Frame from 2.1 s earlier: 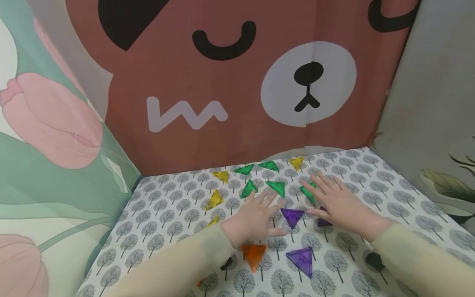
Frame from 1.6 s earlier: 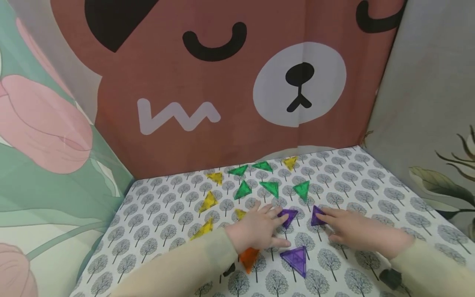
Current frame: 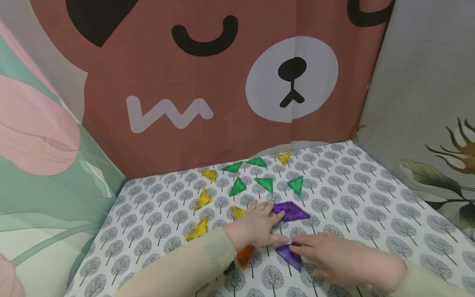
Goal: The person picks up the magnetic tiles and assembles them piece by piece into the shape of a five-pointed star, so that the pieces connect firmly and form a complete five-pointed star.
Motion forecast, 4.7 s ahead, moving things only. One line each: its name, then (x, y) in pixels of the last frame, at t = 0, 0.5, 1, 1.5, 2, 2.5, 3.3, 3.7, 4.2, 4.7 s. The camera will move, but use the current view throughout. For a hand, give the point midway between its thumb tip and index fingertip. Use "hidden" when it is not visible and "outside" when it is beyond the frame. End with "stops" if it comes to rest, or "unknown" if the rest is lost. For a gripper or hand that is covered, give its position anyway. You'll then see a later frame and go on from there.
purple triangle tile: (282, 210) (282, 210) (283, 210) (283, 210) (283, 210) (283, 209) (290, 219) (304, 229) (300, 223) hidden
purple triangle tile: (291, 255) (298, 245) (322, 229) (315, 208) (305, 205) (305, 205) (300, 204) (293, 207) (282, 215) (279, 218)
right hand: (302, 263) (309, 263) (332, 247) (320, 224) (310, 221) (303, 224) (309, 226) (312, 223) (303, 216) (298, 209)

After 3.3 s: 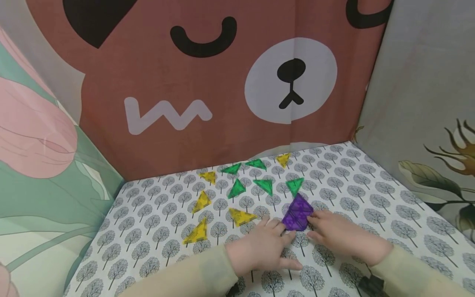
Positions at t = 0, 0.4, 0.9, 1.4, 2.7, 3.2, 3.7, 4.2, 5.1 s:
purple triangle tile: (289, 221) (304, 231) (300, 225) hidden hidden hidden hidden hidden hidden
purple triangle tile: (300, 220) (304, 216) (293, 214) stops
purple triangle tile: (300, 205) (293, 209) (282, 217) stops
orange triangle tile: (243, 258) (243, 258) (243, 258) hidden (256, 253) (276, 246) (283, 238) (283, 234) (281, 233)
left hand: (302, 249) (323, 270) (335, 265) (339, 253) (258, 280) (280, 271) (289, 263) (292, 258) (221, 259)
right hand: (309, 228) (312, 225) (302, 218) (298, 211) (298, 224) stops

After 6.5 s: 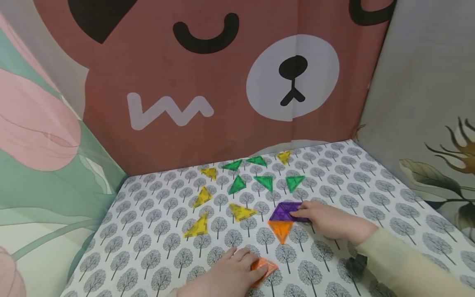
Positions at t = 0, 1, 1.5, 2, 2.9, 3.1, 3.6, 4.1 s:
orange triangle tile: (263, 269) (315, 234) (318, 230) (316, 228) (310, 219) stops
left hand: (270, 288) (327, 253) (331, 249) (331, 245) (229, 235) (208, 232) (207, 237) (209, 236)
right hand: (303, 217) (305, 214) (302, 213) (304, 207) (305, 209) (303, 207) (266, 217) (243, 217)

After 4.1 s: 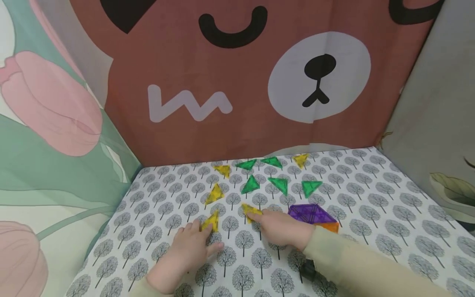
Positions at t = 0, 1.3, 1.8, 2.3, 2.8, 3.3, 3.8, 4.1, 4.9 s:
yellow triangle tile: (212, 222) (222, 223) (228, 220) (232, 218) stops
left hand: (220, 236) (225, 233) (231, 225) (235, 223) unknown
right hand: (255, 219) (260, 223) (258, 224) (256, 224) (254, 222) (253, 224) (253, 225) (254, 222) (253, 189)

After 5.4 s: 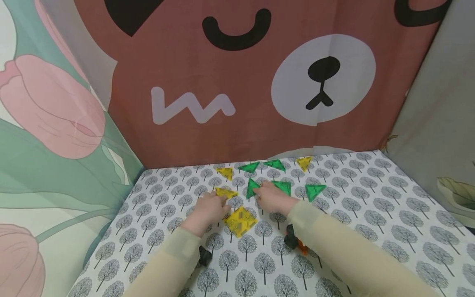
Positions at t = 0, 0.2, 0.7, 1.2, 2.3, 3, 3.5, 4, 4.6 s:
yellow triangle tile: (225, 193) (227, 193) (236, 192) (240, 191) stops
left hand: (231, 201) (232, 201) (236, 198) (238, 195) (239, 192) (284, 190) (284, 191) (286, 192) (289, 195)
right hand: (256, 195) (256, 195) (256, 195) (257, 196) (274, 182) (319, 191) (322, 195) (320, 193) (313, 195)

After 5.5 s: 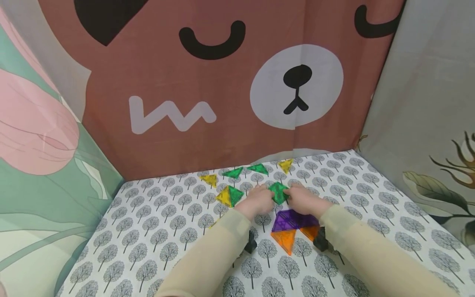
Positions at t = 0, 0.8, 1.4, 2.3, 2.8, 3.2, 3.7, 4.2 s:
yellow triangle tile: (210, 180) (210, 180) (210, 180) (212, 178) (214, 178) (217, 177) (218, 176) (222, 176)
left hand: (275, 198) (279, 199) (217, 180) (213, 180) (215, 180) (218, 183) (220, 181) (222, 180)
right hand: (289, 196) (290, 198) (267, 181) (238, 178) (242, 184) (240, 186) (240, 183) (239, 180)

